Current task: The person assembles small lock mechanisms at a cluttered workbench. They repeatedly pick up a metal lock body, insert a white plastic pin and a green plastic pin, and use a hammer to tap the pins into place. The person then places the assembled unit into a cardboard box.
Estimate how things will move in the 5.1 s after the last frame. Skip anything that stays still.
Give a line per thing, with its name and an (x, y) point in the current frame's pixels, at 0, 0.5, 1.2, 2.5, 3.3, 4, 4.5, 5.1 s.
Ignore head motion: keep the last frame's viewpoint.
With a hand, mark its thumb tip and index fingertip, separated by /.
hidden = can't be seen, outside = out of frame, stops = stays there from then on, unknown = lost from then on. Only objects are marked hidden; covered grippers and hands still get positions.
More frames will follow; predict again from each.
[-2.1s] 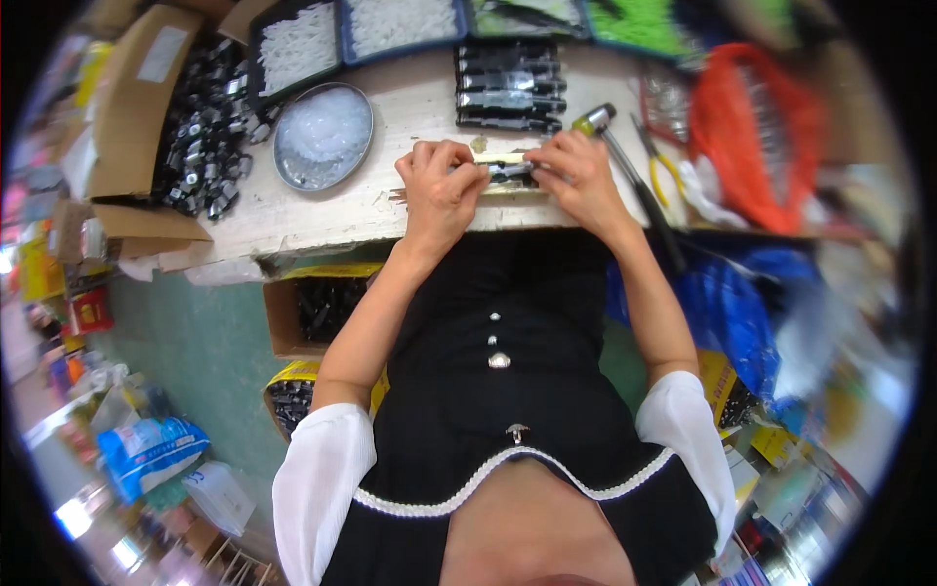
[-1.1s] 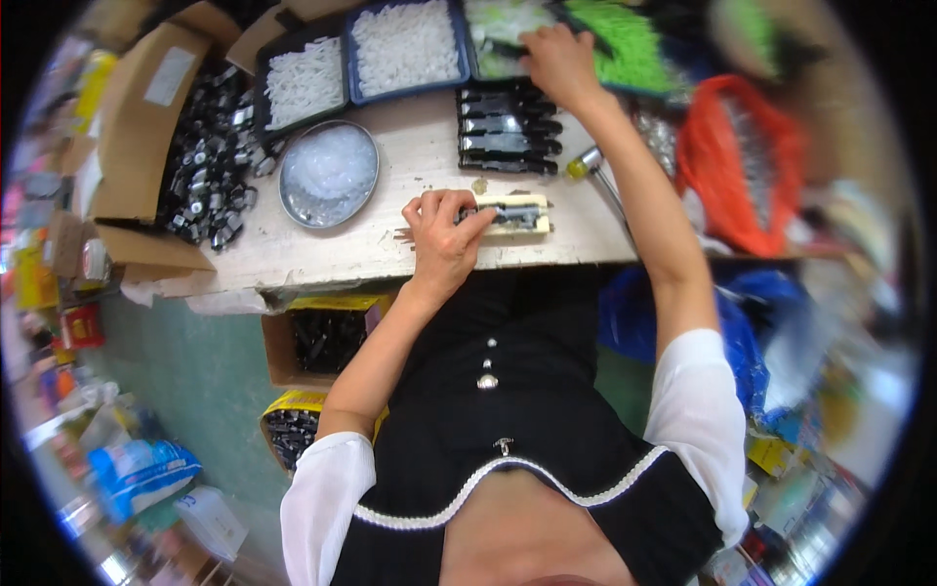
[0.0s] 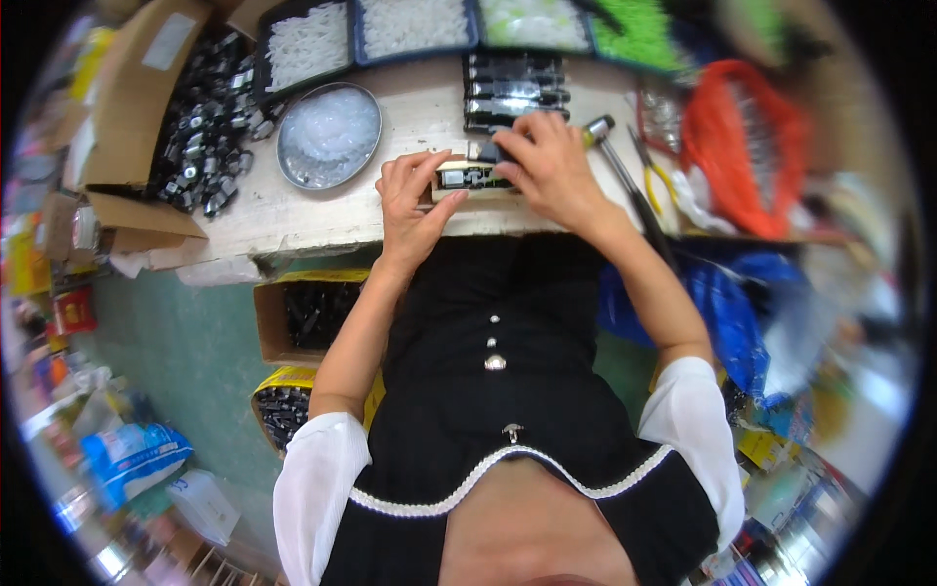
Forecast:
black lock body with metal insert: (480, 177) (491, 179) (506, 181) (501, 179) (476, 178) (501, 175) (526, 61) (515, 62)
black plastic lock cover: (501, 152) (474, 174) (504, 176) (496, 175) (473, 175) (501, 172) (526, 59) hidden
yellow-faced hammer: (628, 182) (628, 182) (624, 180) (584, 198) (507, 169) (634, 173) (639, 171) (631, 172)
left hand: (459, 193)/(449, 154) (451, 189)/(451, 155) (449, 190)/(478, 172) (448, 179)/(482, 154) (439, 199)/(416, 145) (470, 182)/(488, 145) (502, 72)/(511, 62) (272, 176)/(267, 169)
right hand: (502, 166)/(501, 138) (475, 189)/(463, 159) (614, 168)/(620, 154) (562, 189)/(569, 187) (482, 161)/(487, 157) (624, 158)/(624, 142) (620, 145)/(622, 124) outside

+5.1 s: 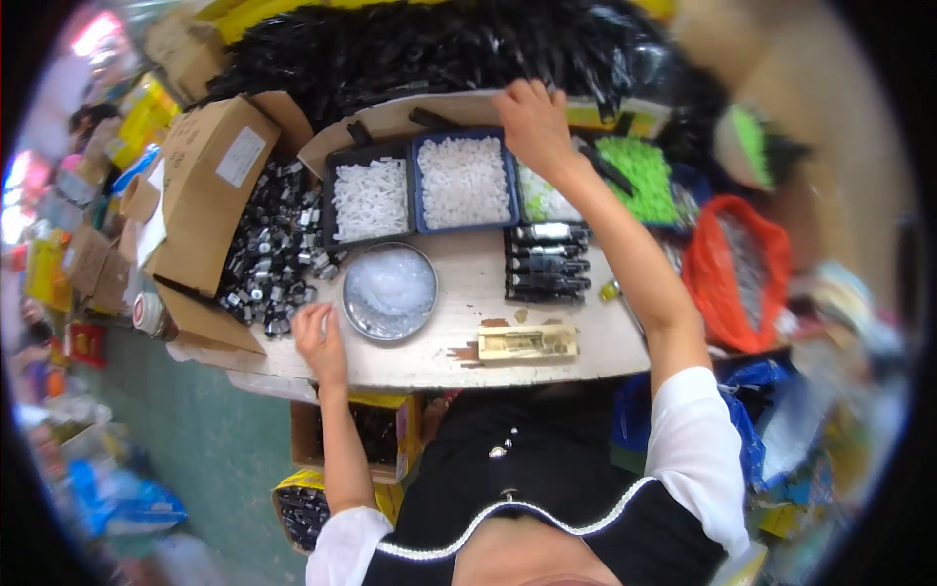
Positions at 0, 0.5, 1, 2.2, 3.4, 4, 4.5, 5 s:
black lock body shell: hidden hidden (474, 7) (528, 330) (516, 337) (526, 339) stops
small silver and black lock cylinder: hidden (283, 322) (288, 326) (324, 330) (491, 334) stops
left hand: (335, 312)/(331, 306) (296, 326)/(277, 314) (300, 325)/(285, 318) (333, 339)/(328, 326) (494, 331)/(488, 326) (473, 206)/(457, 193) (461, 187)/(454, 171) (463, 182)/(461, 169)
right hand: (505, 114)/(498, 103) (449, 65)/(445, 54) (461, 17)/(469, 8) (511, 354)/(496, 327) (530, 336)/(525, 329) (668, 260)/(667, 257) stops

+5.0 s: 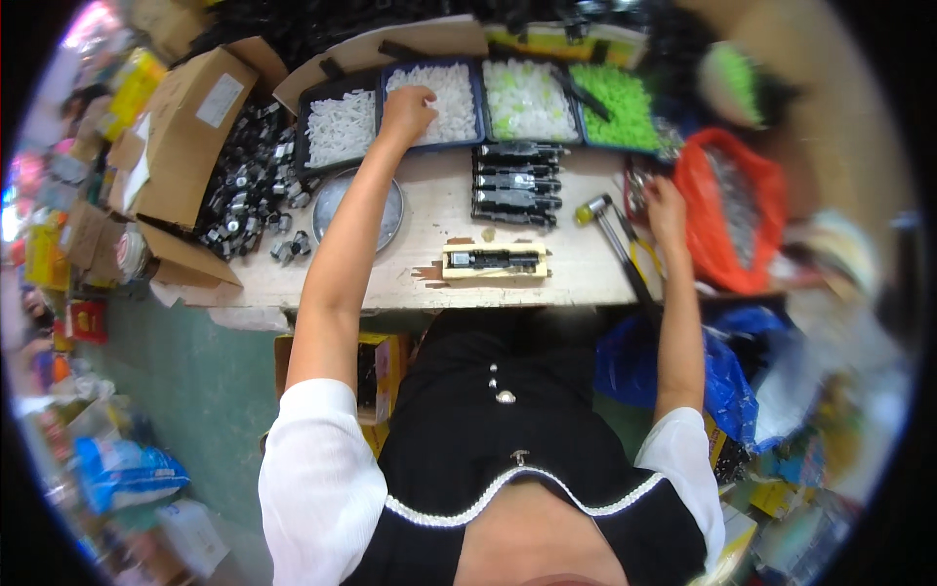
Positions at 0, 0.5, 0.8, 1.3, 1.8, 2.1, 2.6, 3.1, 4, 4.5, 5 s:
white plastic pin: (433, 100) (417, 134) (432, 150) (476, 240) (474, 240) (466, 237) (473, 239) (472, 248) hidden hidden hidden
translucent white plastic pin: hidden hidden hidden hidden hidden hidden hidden hidden hidden (506, 105) (518, 211)
tiny metal spring: hidden (618, 184) (464, 249) (491, 228) (476, 238) hidden hidden hidden hidden hidden hidden
left hand: (434, 111)/(433, 99) (412, 128)/(413, 117) (424, 151)/(429, 136) (470, 246)/(476, 229) (472, 244)/(475, 225) (466, 247)/(470, 227) (473, 247)/(473, 231) (468, 256)/(469, 241) (499, 118)/(494, 114) (507, 103)/(506, 102) (511, 206)/(519, 201)
right hand: (648, 191)/(650, 187) (613, 196)/(611, 195) (469, 255)/(469, 249) (498, 226)/(496, 225) (481, 236)/(482, 232) (484, 238)/(486, 230) (495, 244)/(496, 242) (486, 254)/(487, 250) (649, 205)/(648, 204) (656, 200)/(650, 189) (571, 203)/(565, 194)

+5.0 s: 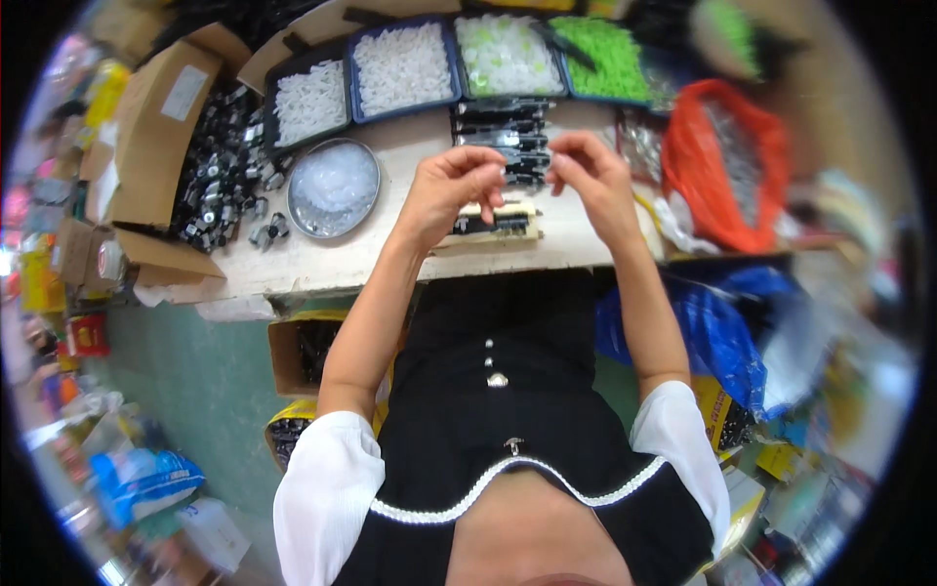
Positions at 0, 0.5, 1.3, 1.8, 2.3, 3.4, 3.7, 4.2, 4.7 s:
translucent white plastic pin: (501, 170) (496, 205) (498, 208) (484, 197) (484, 200) (474, 223) hidden hidden hidden
tiny metal spring: (550, 155) (499, 182) (503, 198) (487, 196) hidden hidden hidden hidden hidden
left hand: (493, 166)/(501, 160) (489, 211)/(501, 193) (491, 214)/(499, 198) (471, 199)/(478, 193) (476, 207)/(480, 202) (469, 235)/(469, 215) (468, 233)/(470, 219) (577, 89)/(576, 84) (569, 74)/(577, 73)
right hand: (558, 159)/(551, 149) (508, 187)/(504, 181) (507, 189)/(504, 180) (495, 200)/(490, 184) (493, 210)/(494, 203) (492, 231)/(482, 221) (508, 220)/(499, 211) (620, 171)/(617, 165) (635, 164)/(633, 156)

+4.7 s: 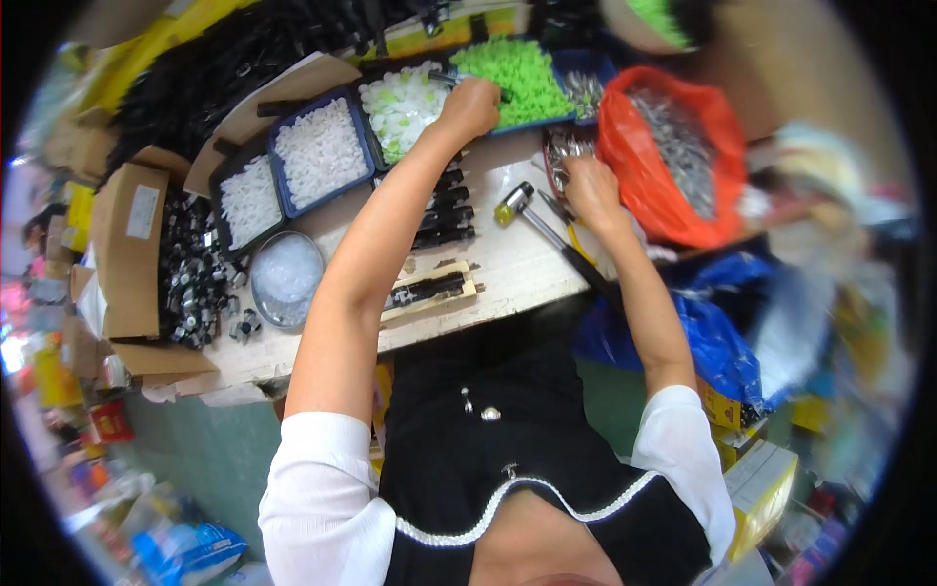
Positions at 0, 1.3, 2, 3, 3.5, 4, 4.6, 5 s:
green plastic pin: (501, 95) (444, 285) (436, 285) (420, 295) (417, 301) (425, 291) (420, 288) (418, 287)
left hand: (486, 106)/(495, 102) (448, 287)/(456, 269) (434, 285)/(442, 268) (420, 300)/(419, 290) (424, 310)/(418, 297) (405, 295)/(402, 289) (418, 296)/(414, 294) (419, 293)/(412, 286)
right hand: (576, 180)/(572, 172) (468, 272)/(459, 271) (454, 278)/(446, 271) (437, 296)/(432, 285) (432, 303)/(432, 297) (440, 292)/(439, 286) (432, 289)/(429, 285) (436, 278)/(431, 273)

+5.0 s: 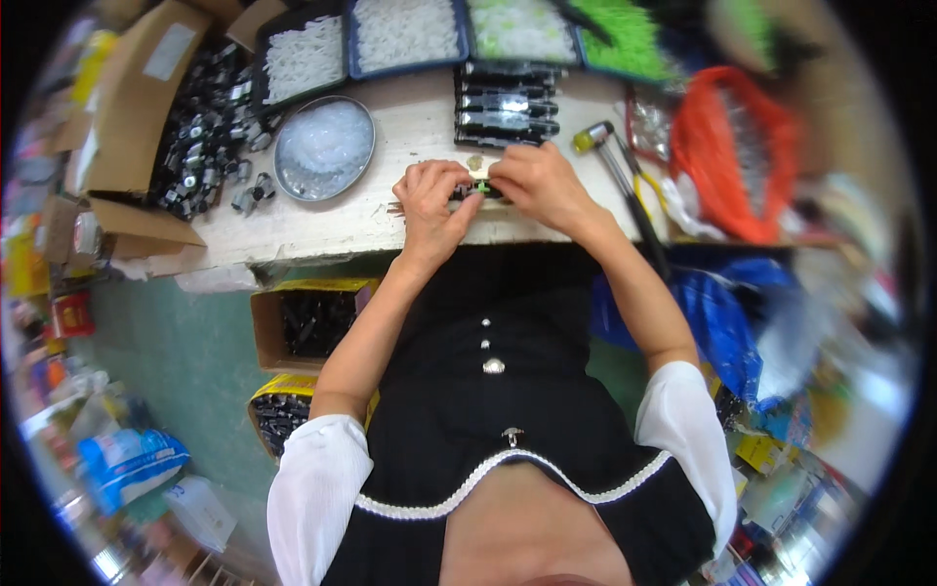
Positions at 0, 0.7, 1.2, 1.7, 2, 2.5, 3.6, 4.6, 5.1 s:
slim white plastic pin: hidden hidden hidden (299, 58) (275, 50) (270, 121) (283, 193) (296, 165) (413, 172)
flat metal strip: hidden hidden hidden hidden hidden hidden hidden (622, 144) (472, 172)
left hand: (474, 196)/(471, 186) (478, 200)/(479, 184) (316, 66)/(295, 58) (305, 60)/(303, 53) (290, 46)/(281, 32) (266, 113)/(258, 89) (287, 203)/(280, 191) (300, 171)/(299, 161) (416, 179)/(413, 168)
right hand: (500, 183)/(495, 177) (752, 152)/(757, 136) (733, 159)/(736, 144) (733, 149)/(728, 139) (732, 144)/(733, 144) (729, 129)/(730, 121) (760, 137)/(763, 132) (621, 154)/(621, 133) (490, 181)/(482, 162)

